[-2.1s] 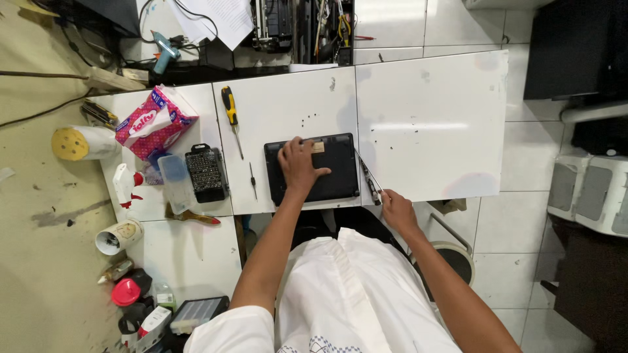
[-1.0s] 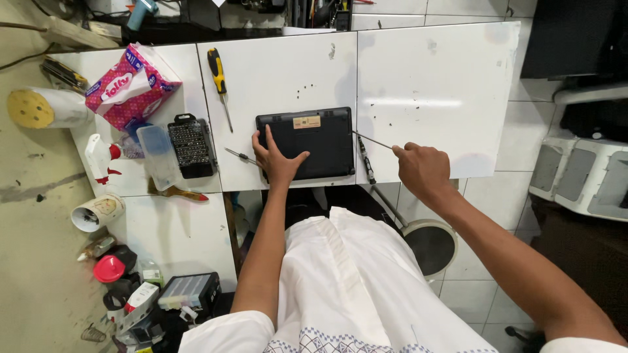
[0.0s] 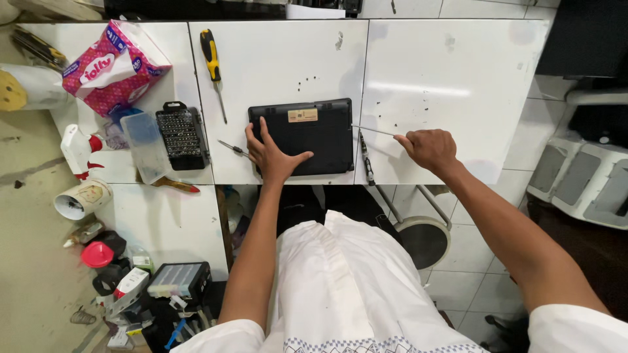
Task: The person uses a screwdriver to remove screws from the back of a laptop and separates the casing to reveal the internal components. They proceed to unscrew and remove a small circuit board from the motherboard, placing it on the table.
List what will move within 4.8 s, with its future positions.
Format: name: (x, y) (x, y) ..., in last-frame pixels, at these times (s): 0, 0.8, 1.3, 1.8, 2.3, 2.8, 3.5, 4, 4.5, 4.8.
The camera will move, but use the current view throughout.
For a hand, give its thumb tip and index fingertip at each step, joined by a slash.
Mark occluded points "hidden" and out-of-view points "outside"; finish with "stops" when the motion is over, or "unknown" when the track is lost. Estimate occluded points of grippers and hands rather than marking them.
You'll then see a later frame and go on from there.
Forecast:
long screwdriver with green handle: (390, 134) (386, 140) (394, 138) (353, 82) (353, 79) (355, 80) (351, 97) (353, 88) (359, 88) (357, 85)
left hand: (311, 153)/(261, 117) (335, 153)/(352, 106) (339, 145)/(350, 101) (339, 142)/(347, 95) (333, 138)/(335, 105) (329, 138)/(332, 106) (326, 136)/(331, 104) (327, 140)/(335, 110) (336, 114)/(334, 104) (329, 112)/(329, 107)
right hand: (398, 136)/(419, 151) (396, 141)/(414, 155) (397, 139)/(413, 158) (344, 106)/(339, 111) (338, 102)/(335, 113) (343, 104)/(338, 112) (340, 110)/(351, 127) (343, 116)/(357, 122) (335, 102)/(347, 121) (335, 105)/(347, 120)

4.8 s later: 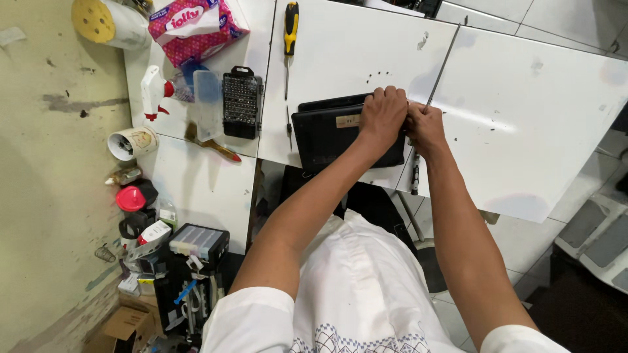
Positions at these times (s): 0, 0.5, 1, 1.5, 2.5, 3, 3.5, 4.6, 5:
black laptop: (348, 132) (348, 132) (351, 133) (351, 134) (348, 129) (349, 131) (335, 134) (334, 123) (334, 125)
long screwdriver with green handle: (435, 86) (443, 66) (344, 95) (334, 102) (357, 65) (352, 70) (331, 89) (297, 103) (279, 109)
black and silver laptop casing panel: hidden hidden hidden hidden (352, 112) (355, 114) (339, 117) (332, 121) (333, 124)
left hand: (394, 110)/(397, 104) (389, 125)/(400, 108) (416, 120)/(409, 122) (406, 135)/(406, 134) (381, 122)/(378, 137) (382, 145)/(381, 144) (363, 144)/(368, 146) (354, 145)/(351, 145) (356, 151)/(349, 150)
right hand: (404, 103)/(414, 119) (424, 91)/(421, 88) (362, 113)/(366, 111) (357, 123)/(361, 115) (366, 103)/(374, 96) (357, 104)/(365, 97) (339, 110)/(344, 110) (312, 109)/(304, 97) (297, 119)/(293, 117)

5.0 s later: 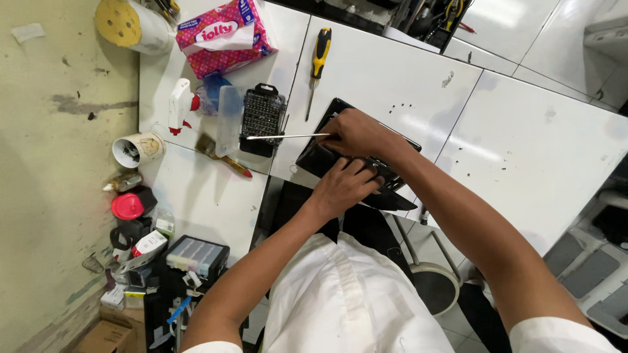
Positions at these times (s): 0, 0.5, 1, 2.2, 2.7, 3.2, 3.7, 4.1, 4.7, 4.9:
black laptop: (359, 156) (357, 159) (362, 159) (363, 163) (357, 179) (357, 177) (357, 175) (363, 173) (375, 163) (375, 163)
long screwdriver with green handle: (304, 135) (314, 125) (358, 128) (360, 148) (345, 174) (345, 176) (342, 176) (347, 184) (327, 166) (321, 166)
black and silver laptop casing panel: (357, 155) (355, 158) (360, 158) (361, 166) (349, 187) (350, 185) (352, 180) (360, 175) (367, 133) (364, 130)
left hand: (378, 184)/(373, 183) (376, 178)/(374, 186) (367, 185)/(371, 189) (337, 176)/(338, 182) (323, 202)/(324, 206) (327, 212)/(321, 206) (306, 202)/(289, 180) (304, 199)/(293, 172) (311, 186)/(309, 156) (311, 186)/(308, 157)
right hand: (322, 147)/(317, 144) (329, 144)/(326, 139) (368, 156)/(367, 147) (373, 170)/(373, 165) (362, 193)/(365, 186) (362, 195)/(362, 187) (364, 194)/(361, 183) (373, 190)/(366, 181) (348, 151)/(354, 163) (343, 156)/(347, 162)

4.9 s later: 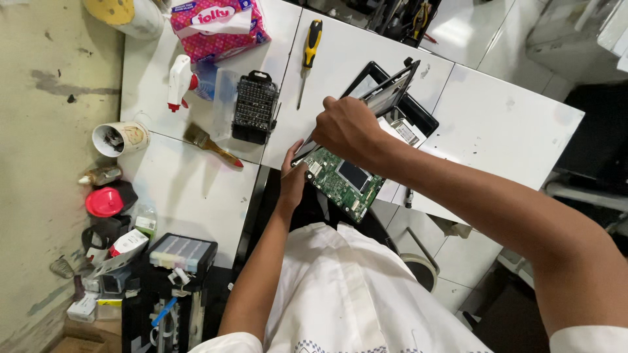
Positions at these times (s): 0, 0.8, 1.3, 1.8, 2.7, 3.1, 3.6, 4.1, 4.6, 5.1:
black laptop: (367, 142) (367, 140) (367, 140) (367, 140) (371, 143) (369, 135) (381, 115) (385, 114) (388, 113) (392, 113)
long screwdriver with green handle: (322, 140) (281, 154) (234, 163) (430, 162) (420, 166) (422, 142) (453, 108) (450, 103) stops
black and silver laptop casing panel: (358, 110) (329, 99) (295, 89) (274, 87) (266, 102) (270, 108) (285, 106) (288, 101) (294, 102) (298, 91)
left hand: (305, 169)/(301, 142) (305, 144)/(304, 143) (302, 142)/(297, 149) (299, 137)/(290, 144) (292, 147)/(282, 155) (298, 153)/(286, 160) (316, 144)/(305, 151) (318, 142)/(305, 147) (299, 136)/(290, 136) (298, 122)/(286, 117)
right hand: (342, 129)/(346, 135) (296, 120)/(303, 134) (255, 118)/(263, 131) (402, 171)/(421, 173) (393, 167)/(394, 173) (397, 155)/(402, 158) (421, 126)/(421, 126) (428, 125)/(427, 122) (430, 126)/(430, 122) (433, 128)/(432, 125)

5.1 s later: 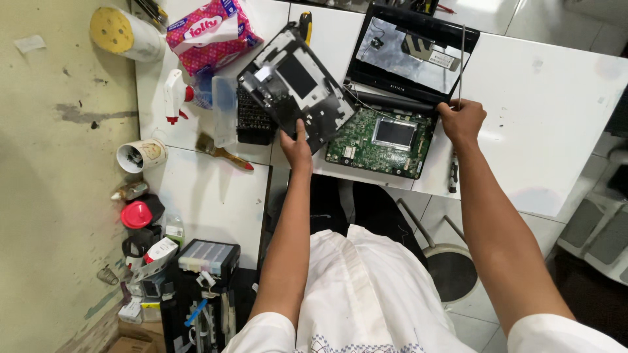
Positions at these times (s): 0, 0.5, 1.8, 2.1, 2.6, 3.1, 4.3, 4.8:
long screwdriver with green handle: (460, 78) (419, 103) (381, 135) stops
black and silver laptop casing panel: (296, 88) (284, 101) (290, 99) (289, 97) (293, 89) (395, 87) (546, 121) (557, 121)
left hand: (299, 119)/(289, 116) (289, 125)/(285, 130) (297, 123)/(293, 126) (296, 123)/(289, 125) (298, 117)/(289, 118) (377, 128)/(368, 115) (545, 157)/(530, 131) (341, 133)/(337, 123)
right hand: (446, 106)/(446, 102) (403, 133)/(410, 123) (326, 151)/(331, 152) (328, 150)/(330, 151) (335, 142)/(336, 139) (481, 132)/(455, 129) (569, 165)/(572, 161) (503, 152)/(511, 141)

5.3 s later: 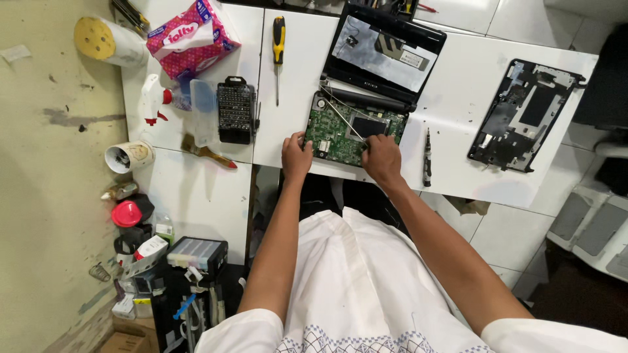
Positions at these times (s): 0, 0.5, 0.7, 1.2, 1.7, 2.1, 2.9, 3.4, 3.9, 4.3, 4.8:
long screwdriver with green handle: (347, 123) (436, 107) (425, 116) (413, 123) (411, 125) (414, 121) (415, 127) (422, 132) (439, 82) (434, 81) (351, 96)
silver foil shield sheet: (385, 54) (385, 54) (385, 54) (385, 54) (385, 54) (385, 54) (375, 53) (373, 57) (366, 59) stops
left hand: (311, 144)/(305, 135) (324, 78)/(321, 72) (340, 55)/(333, 44) (352, 72)/(329, 53) (335, 75)/(323, 70) (326, 81)/(318, 78) (352, 95)/(376, 44) (362, 102)/(379, 49) (325, 80)/(320, 73) (322, 88)/(316, 77) (325, 87)/(316, 79)
right hand: (367, 151)/(368, 145) (414, 129)/(420, 125) (403, 136)/(412, 132) (390, 144)/(402, 138) (392, 143)/(403, 137) (393, 142)/(402, 139) (396, 146)/(401, 150) (400, 151)/(404, 152) (412, 94)/(419, 97) (414, 104)/(419, 96) (358, 116)/(360, 101)

